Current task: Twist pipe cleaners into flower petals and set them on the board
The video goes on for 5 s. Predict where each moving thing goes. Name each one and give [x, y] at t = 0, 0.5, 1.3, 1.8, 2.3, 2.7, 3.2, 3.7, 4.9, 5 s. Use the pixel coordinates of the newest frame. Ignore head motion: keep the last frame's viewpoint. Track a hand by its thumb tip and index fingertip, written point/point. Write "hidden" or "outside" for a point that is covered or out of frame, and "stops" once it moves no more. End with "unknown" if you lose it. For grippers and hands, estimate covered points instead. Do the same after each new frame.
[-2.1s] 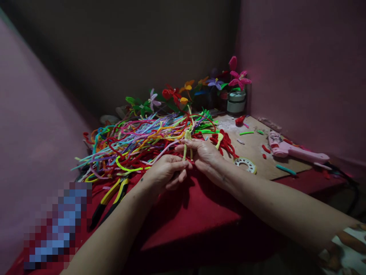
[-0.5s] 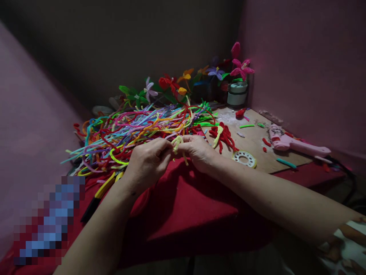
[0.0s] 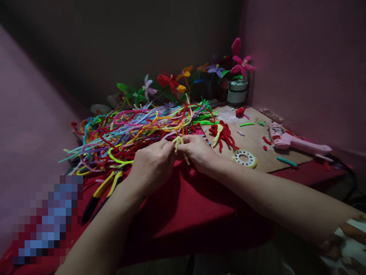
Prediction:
pale yellow pipe cleaner petal: [179, 142] [176, 139] [176, 138] [172, 138] [177, 138] [177, 138] [179, 142] [169, 134] [164, 135] [166, 136]
left hand: [174, 152]/[171, 155] [171, 155]/[174, 154] [179, 150]/[174, 151] [177, 150]/[168, 151] [178, 154]/[175, 140] [175, 148]/[176, 150] [179, 150]/[178, 154] [168, 142]/[169, 146] [168, 146]/[167, 145] [170, 147]/[168, 146]
right hand: [178, 152]/[177, 150] [173, 149]/[172, 149] [177, 149]/[173, 147] [168, 143]/[171, 151] [174, 143]/[174, 141] [171, 141]/[175, 143] [178, 136]/[177, 141] [170, 151]/[174, 151] [169, 144]/[169, 142] [171, 139]/[174, 139]

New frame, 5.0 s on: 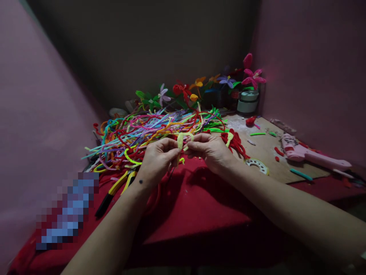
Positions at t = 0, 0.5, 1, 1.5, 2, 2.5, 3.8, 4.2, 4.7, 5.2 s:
pale yellow pipe cleaner petal: [181, 140] [184, 142] [184, 141] [182, 139] [186, 139] [190, 143] [186, 150] [184, 148] [188, 147] [189, 141]
left hand: [185, 150]/[182, 150] [187, 152]/[186, 153] [186, 152]/[184, 151] [183, 148]/[184, 147] [187, 149]/[188, 148] [188, 153]/[182, 157] [188, 155]/[185, 164] [189, 156]/[183, 164] [191, 156]/[186, 164] [189, 152]/[189, 160]
right hand: [187, 143]/[188, 143] [186, 144]/[190, 146] [183, 150]/[188, 151] [187, 143]/[184, 147] [185, 147]/[190, 146] [192, 134]/[193, 141] [184, 145]/[188, 149] [183, 148]/[185, 153] stops

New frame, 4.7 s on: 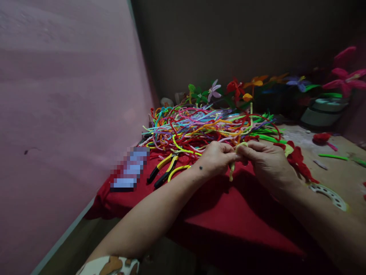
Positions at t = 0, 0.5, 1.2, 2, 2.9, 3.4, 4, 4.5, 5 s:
pale yellow pipe cleaner petal: [241, 147] [246, 141] [248, 144] [246, 144] [241, 143] [235, 143] [232, 147] [231, 153] [235, 150]
left hand: [243, 156]/[235, 163] [242, 152]/[241, 159] [235, 159]/[234, 158] [146, 152]/[146, 158] [204, 104]/[200, 100] [239, 143]/[235, 147] [238, 147]/[233, 153] [235, 148]/[233, 153] [237, 141]/[232, 148]
right hand: [238, 147]/[238, 154] [239, 146]/[239, 152] [238, 145]/[241, 152] [237, 144]/[241, 151] [236, 145]/[240, 155] [233, 150]/[237, 160] [230, 156]/[238, 166] [230, 159]/[238, 166] [231, 155]/[239, 163]

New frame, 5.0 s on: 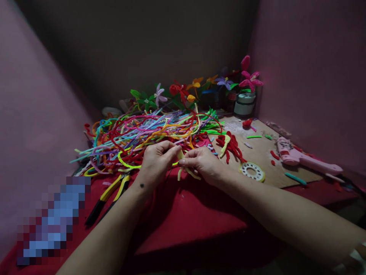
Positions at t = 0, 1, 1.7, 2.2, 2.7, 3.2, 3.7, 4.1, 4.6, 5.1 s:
pale yellow pipe cleaner petal: [181, 157] [191, 142] [194, 140] [189, 144] [191, 145] [193, 141] [189, 143] [187, 143] [181, 150] [182, 151]
left hand: [180, 147]/[178, 155] [191, 159]/[189, 164] [196, 160]/[194, 165] [185, 154]/[184, 155] [173, 146]/[173, 149] [195, 163]/[191, 164] [189, 152]/[186, 152] [184, 149]/[181, 151] [185, 154]/[183, 155] [183, 150]/[182, 153]
right hand: [178, 163]/[187, 168] [184, 147]/[184, 146] [187, 143]/[190, 146] [184, 148]/[189, 153] [185, 148]/[190, 155] [187, 144]/[191, 147] [185, 147]/[190, 153] [185, 151]/[186, 153] [183, 161]/[185, 166] [186, 161]/[189, 166]

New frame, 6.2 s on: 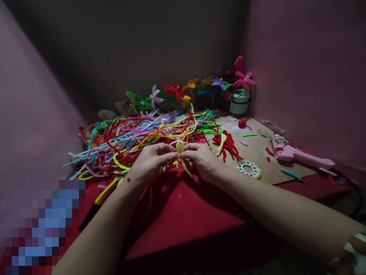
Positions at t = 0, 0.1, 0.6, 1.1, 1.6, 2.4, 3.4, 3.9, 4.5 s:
pale yellow pipe cleaner petal: [180, 149] [181, 150] [184, 146] [184, 151] [184, 147] [182, 152] [187, 146] [186, 145] [184, 140]
left hand: [180, 153]/[179, 154] [180, 156]/[178, 155] [182, 156]/[181, 160] [178, 156]/[182, 155] [179, 153]/[178, 156] [182, 160]/[182, 161] [179, 154]/[181, 163] [178, 159]/[176, 167] [180, 154]/[179, 162]
right hand: [181, 158]/[182, 156] [180, 158]/[182, 157] [182, 153]/[182, 156] [183, 153]/[188, 156] [181, 151]/[183, 155] [184, 156]/[193, 156] [183, 152]/[189, 153] [184, 151]/[189, 155] [180, 150]/[180, 153]

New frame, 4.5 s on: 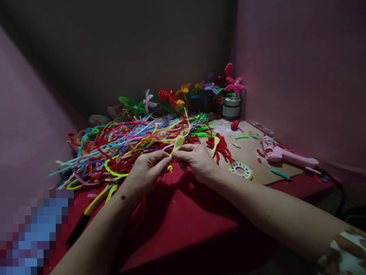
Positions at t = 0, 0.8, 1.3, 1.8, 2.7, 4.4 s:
pale yellow pipe cleaner petal: [178, 144] [174, 148] [198, 126] [216, 142] stops
long pale yellow pipe cleaner: hidden hidden hidden [196, 124] [179, 137] [222, 163]
left hand: [173, 159]/[173, 167] [175, 151]/[176, 151] [203, 128]/[197, 135] [200, 127]/[197, 133] [163, 141]/[165, 141] [204, 161]/[207, 165]
right hand: [173, 155]/[174, 158] [172, 157]/[174, 161] [167, 164]/[169, 169] unknown

